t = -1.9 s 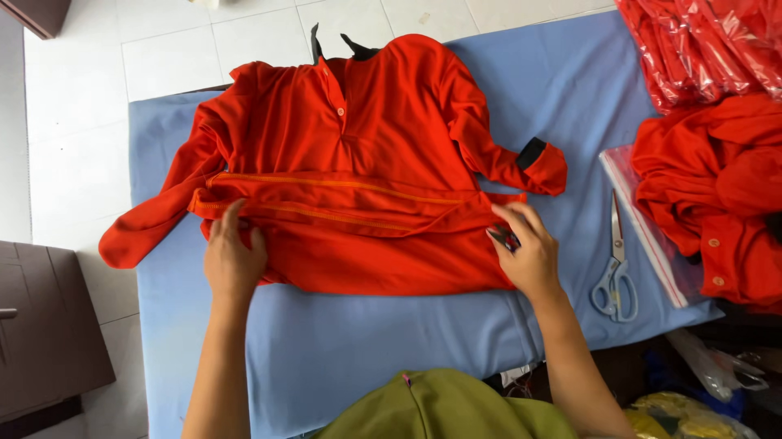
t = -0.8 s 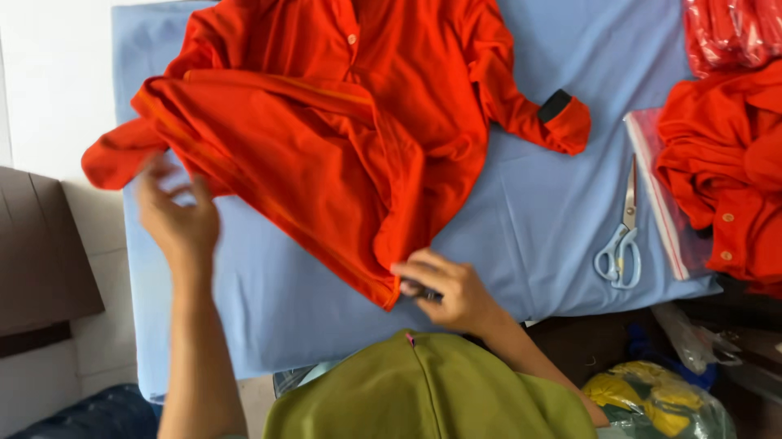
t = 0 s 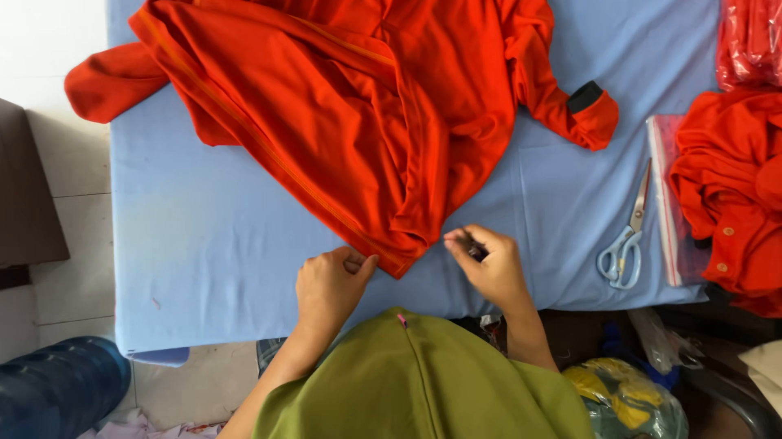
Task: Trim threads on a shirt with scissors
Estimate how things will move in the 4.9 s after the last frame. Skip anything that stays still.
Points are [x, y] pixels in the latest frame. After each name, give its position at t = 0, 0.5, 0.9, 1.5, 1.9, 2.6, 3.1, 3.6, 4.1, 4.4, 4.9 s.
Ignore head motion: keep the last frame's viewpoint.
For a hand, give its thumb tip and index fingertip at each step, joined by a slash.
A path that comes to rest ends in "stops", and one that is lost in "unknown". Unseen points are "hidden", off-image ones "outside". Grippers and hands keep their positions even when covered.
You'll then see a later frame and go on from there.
red long-sleeved polo shirt: [360, 91] [359, 90] [359, 78] [357, 72] [323, 86] [292, 101] [289, 101] [297, 105] [300, 101] [311, 97] [309, 100]
large scissors with light blue handles: [634, 227] [634, 227] [634, 227] [641, 248] [693, 221] [453, 261] [456, 262] [457, 266] [451, 271] [448, 287] [452, 290]
small dark blue thread snips: [472, 249] [445, 301] [610, 229] [570, 235] stops
left hand: [374, 259]/[361, 271] [379, 259]/[364, 272] [357, 257]/[345, 257] [316, 242]/[301, 203] [319, 254]/[323, 219] [328, 272]/[328, 236] [331, 276]/[331, 240] [337, 280]/[337, 243] [339, 277]/[338, 242] [347, 279]/[351, 264] [356, 281]/[360, 264]
right hand: [446, 245]/[444, 238] [435, 303]/[437, 306] [589, 229]/[599, 222] [619, 282]/[640, 274] [668, 285]/[660, 260] [461, 292]/[487, 277] [469, 293]/[487, 269] [473, 304]/[492, 282] [462, 296]/[492, 293] [454, 313]/[487, 313] [491, 307]/[479, 310]

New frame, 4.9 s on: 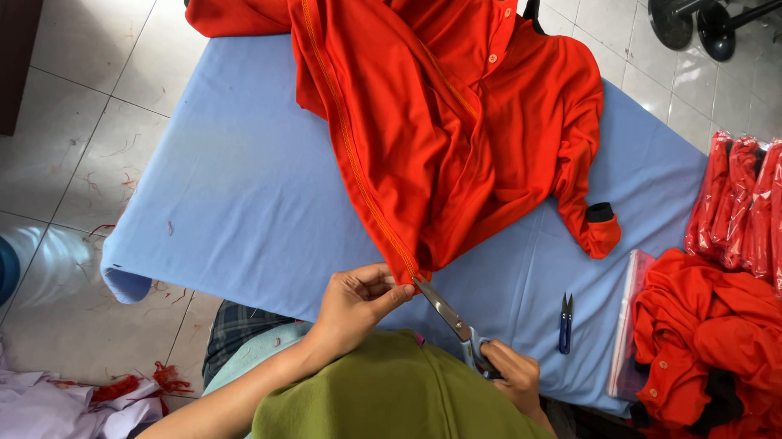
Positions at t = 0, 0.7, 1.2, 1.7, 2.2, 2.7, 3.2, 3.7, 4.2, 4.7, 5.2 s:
large scissors with light blue handles: [463, 330] [451, 334] [451, 331] [445, 335] [440, 327] [437, 326] [432, 321] [427, 318] [422, 312] [426, 307] [419, 304]
left hand: [412, 288]/[418, 274] [412, 286]/[420, 277] [415, 290]/[423, 278] [410, 286]/[420, 283] [412, 289]/[423, 287] [408, 280]/[422, 278] [407, 284]/[421, 284] [400, 275]/[415, 278] [396, 276]/[410, 278] [399, 277]/[415, 280] [393, 268]/[396, 281]
right hand: [493, 359]/[483, 358] [471, 361]/[464, 365] [474, 354]/[465, 366] [466, 360]/[457, 372] [467, 353]/[456, 367] [461, 356]/[448, 366] [460, 348]/[447, 362] [458, 359]/[442, 356] [450, 343]/[441, 358] [449, 346]/[443, 360] [442, 333]/[435, 346]

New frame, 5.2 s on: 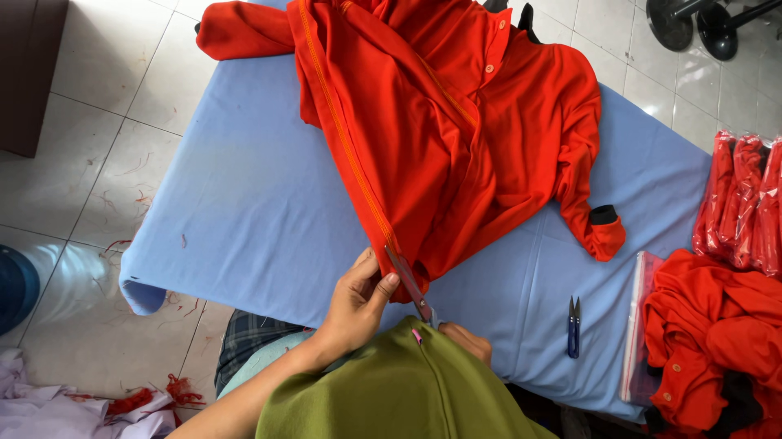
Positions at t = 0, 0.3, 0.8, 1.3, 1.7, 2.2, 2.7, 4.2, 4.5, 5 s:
large scissors with light blue handles: [423, 309] [420, 302] [418, 306] [414, 296] [412, 297] [409, 292] stops
left hand: [395, 272]/[399, 285] [395, 273]/[411, 284] [383, 257]/[379, 282] [384, 267]/[393, 271] [374, 252]/[377, 271] [377, 261]/[388, 259] [369, 248]/[374, 263] [369, 255]/[375, 261] [363, 245]/[371, 258] [368, 255]/[380, 246]
right hand: [447, 337]/[440, 350] [441, 330]/[437, 345] [442, 330]/[433, 343] [430, 323]/[434, 339] [431, 327]/[434, 342] [427, 321]/[433, 335] [426, 326]/[431, 335] [419, 327]/[430, 334] stops

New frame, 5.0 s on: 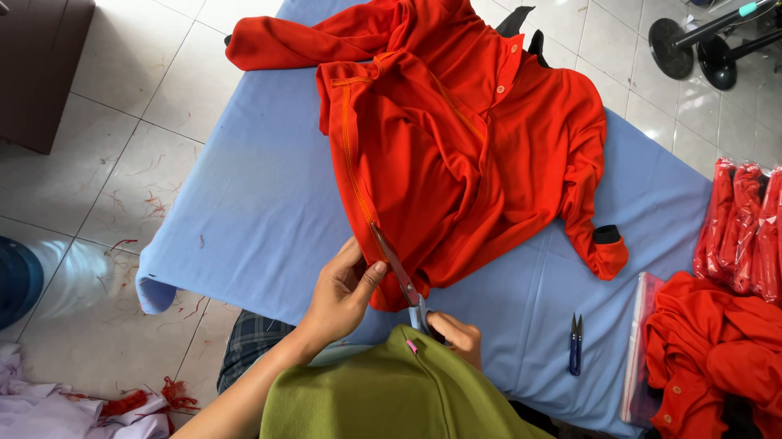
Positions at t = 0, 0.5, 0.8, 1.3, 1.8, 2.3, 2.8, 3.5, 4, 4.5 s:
left hand: [383, 261]/[395, 253] [382, 259]/[389, 267] [384, 263]/[394, 268] [382, 255]/[384, 271] [386, 262]/[393, 268] [384, 260]/[395, 266] [376, 252]/[376, 271] [382, 257]/[391, 263] [385, 257]/[385, 271] [374, 248]/[383, 258]

